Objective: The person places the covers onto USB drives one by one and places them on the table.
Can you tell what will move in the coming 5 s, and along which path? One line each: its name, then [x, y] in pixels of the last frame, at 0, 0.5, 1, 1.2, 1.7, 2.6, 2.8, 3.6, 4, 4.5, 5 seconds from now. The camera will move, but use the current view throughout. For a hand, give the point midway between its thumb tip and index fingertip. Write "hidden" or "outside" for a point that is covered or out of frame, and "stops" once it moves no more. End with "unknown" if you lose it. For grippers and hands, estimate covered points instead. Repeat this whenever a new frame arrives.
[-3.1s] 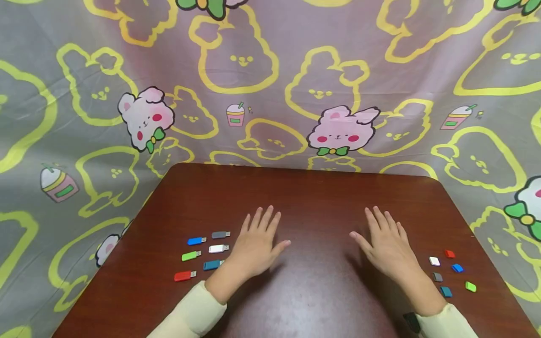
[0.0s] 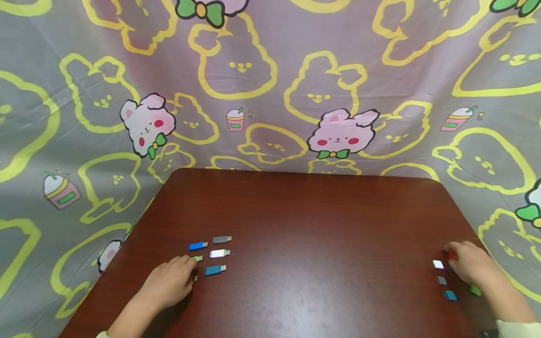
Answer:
red USB drive: hidden [188, 279] [187, 279] [193, 273] [222, 260] [258, 252] [266, 251] [281, 252] [290, 254] [298, 255] [303, 254]
red USB cap: [452, 256] [453, 252] [453, 249] [448, 244] [417, 241] [384, 245] [377, 246] [368, 250] [353, 251] [340, 254] [335, 255]
left hand: [192, 277] [186, 282] [186, 283] [193, 277] [223, 265] [259, 256] [266, 255] [279, 255] [288, 257] [296, 258] [301, 256]

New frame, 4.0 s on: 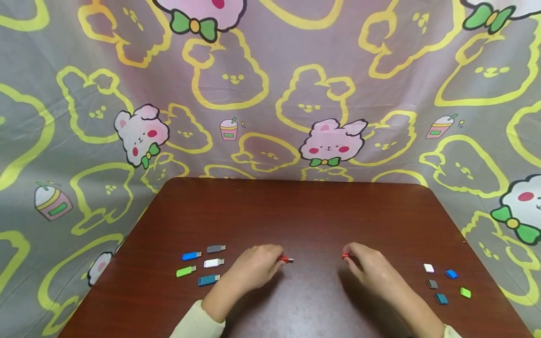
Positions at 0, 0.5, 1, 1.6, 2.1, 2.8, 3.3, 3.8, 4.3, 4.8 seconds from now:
red USB drive: [284, 259] [291, 260] [296, 259] [302, 260] [305, 261] [307, 261] [309, 261] stops
red USB cap: [345, 255] [333, 258] [328, 260] [322, 260] stops
left hand: [282, 263] [290, 263] [295, 262] [302, 263] [304, 263] [307, 264] stops
right hand: [345, 259] [331, 261] [328, 262] [321, 263] [319, 265] stops

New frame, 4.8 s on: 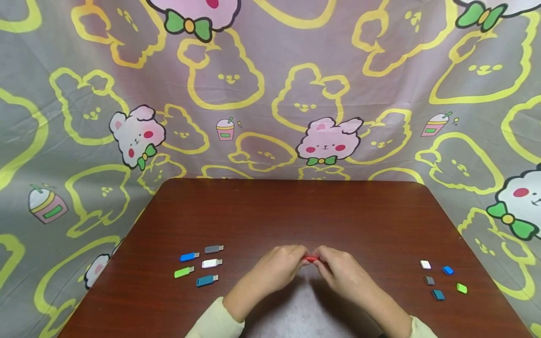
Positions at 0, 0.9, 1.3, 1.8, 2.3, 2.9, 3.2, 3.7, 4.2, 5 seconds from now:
left hand: [308, 262] [308, 259] [304, 256] [306, 259] [307, 267] [299, 263] [281, 255] [256, 253] [236, 249] [208, 250]
right hand: [313, 261] [317, 259] [320, 258] [320, 259] [323, 259] [326, 258] [338, 253] [351, 253] [373, 252] [416, 258]

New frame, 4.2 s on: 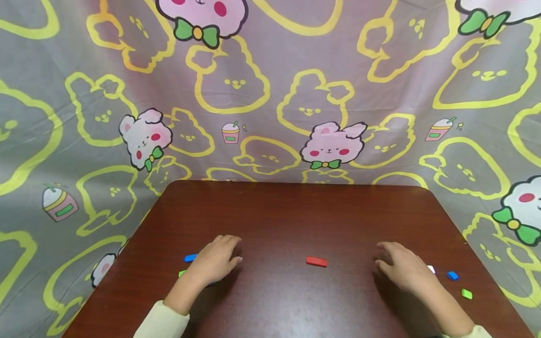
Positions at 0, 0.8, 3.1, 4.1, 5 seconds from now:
blue USB drive: [191, 258] hidden [196, 257] [214, 248] [247, 251]
blue USB cap: [452, 275] hidden [452, 270] [423, 256] [385, 257]
left hand: [240, 250] [212, 251] [193, 260] [214, 252] [248, 255]
right hand: [377, 255] [420, 262] [449, 272] [421, 258] [384, 262]

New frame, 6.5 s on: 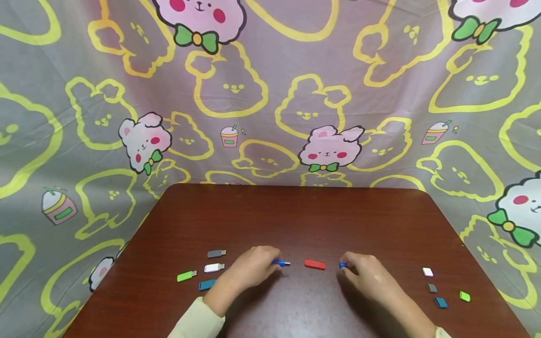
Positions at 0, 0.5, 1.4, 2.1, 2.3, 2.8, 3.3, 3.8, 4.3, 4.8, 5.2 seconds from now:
blue USB drive: [281, 264] [290, 265] [302, 270] [305, 270] [306, 271] [309, 271] [312, 271] [313, 271] [312, 274] [311, 279] [312, 280]
blue USB cap: [342, 265] [330, 268] [319, 272] [319, 271] [317, 271] [317, 271] [319, 271] [319, 272] [320, 275] stops
left hand: [278, 267] [287, 269] [301, 273] [303, 274] [305, 274] [306, 274] [309, 273] [309, 274] [308, 277] [304, 278] [300, 281]
right hand: [342, 270] [330, 273] [319, 276] [318, 276] [317, 276] [316, 276] [317, 276] [318, 276] [320, 279] [322, 283] [321, 284]

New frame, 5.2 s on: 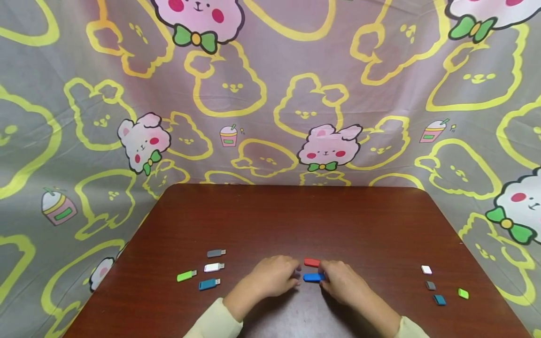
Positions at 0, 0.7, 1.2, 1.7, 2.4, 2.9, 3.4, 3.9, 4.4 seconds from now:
left hand: [300, 279] [285, 276] [257, 262] [237, 255] [219, 253] [215, 255] stops
right hand: [321, 282] [327, 279] [349, 274] [366, 275] [399, 277] [424, 283] [429, 291] stops

